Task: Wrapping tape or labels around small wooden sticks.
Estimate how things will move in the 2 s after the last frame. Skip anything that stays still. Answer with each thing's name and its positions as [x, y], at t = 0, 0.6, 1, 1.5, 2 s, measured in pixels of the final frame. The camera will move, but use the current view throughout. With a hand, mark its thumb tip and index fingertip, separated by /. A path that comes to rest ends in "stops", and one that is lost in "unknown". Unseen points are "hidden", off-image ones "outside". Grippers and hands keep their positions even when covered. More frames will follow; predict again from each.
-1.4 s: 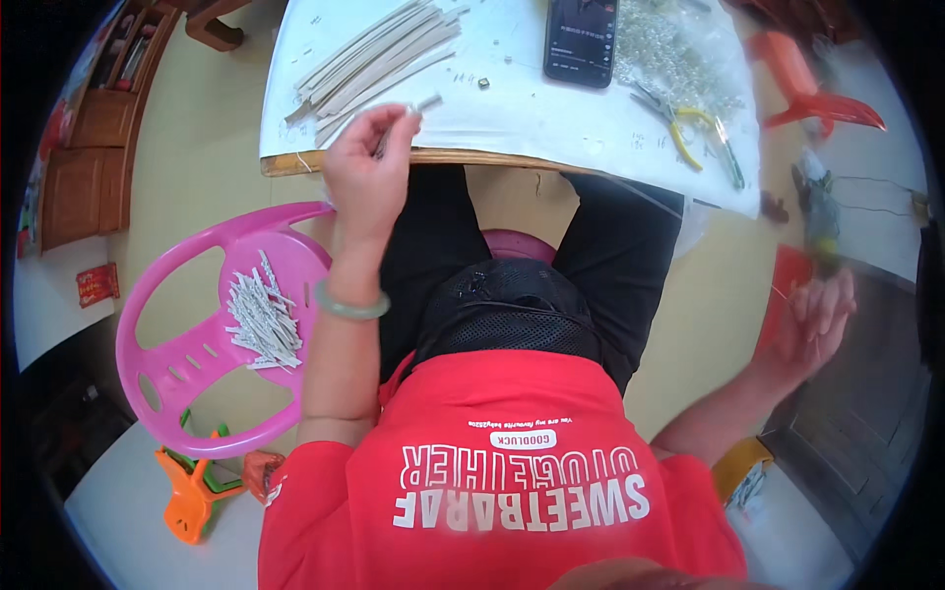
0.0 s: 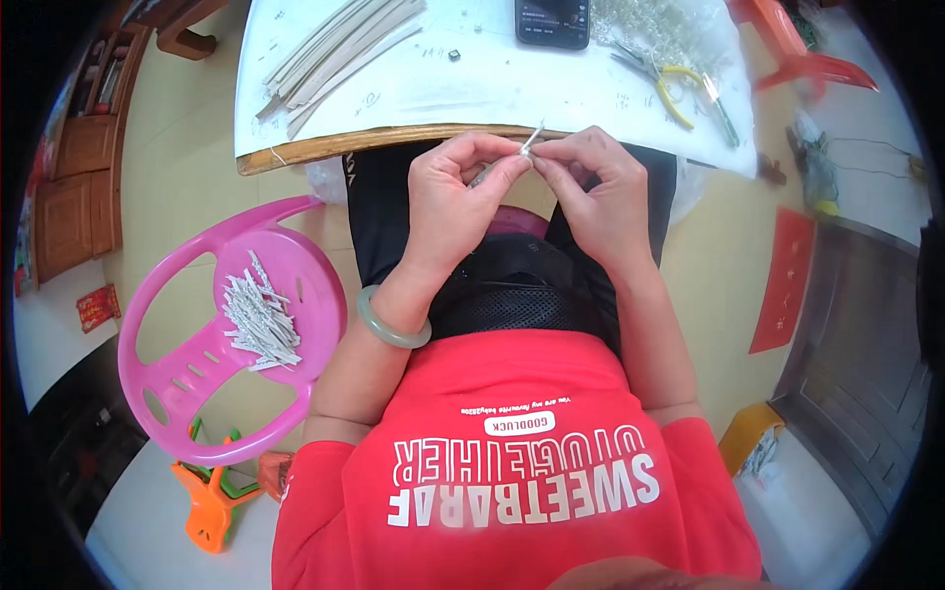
beige ribbon strip with beads: [521, 152] [525, 165] [525, 154] [524, 93] [503, 106]
left hand: [520, 168]/[519, 154] [520, 176]/[520, 166] [517, 170]/[522, 161] [520, 112]/[524, 101] [493, 111]/[497, 102]
right hand: [544, 166]/[536, 153] [544, 174]/[540, 163] [543, 161]/[538, 156] [539, 102]/[531, 91] [519, 121]/[518, 111]

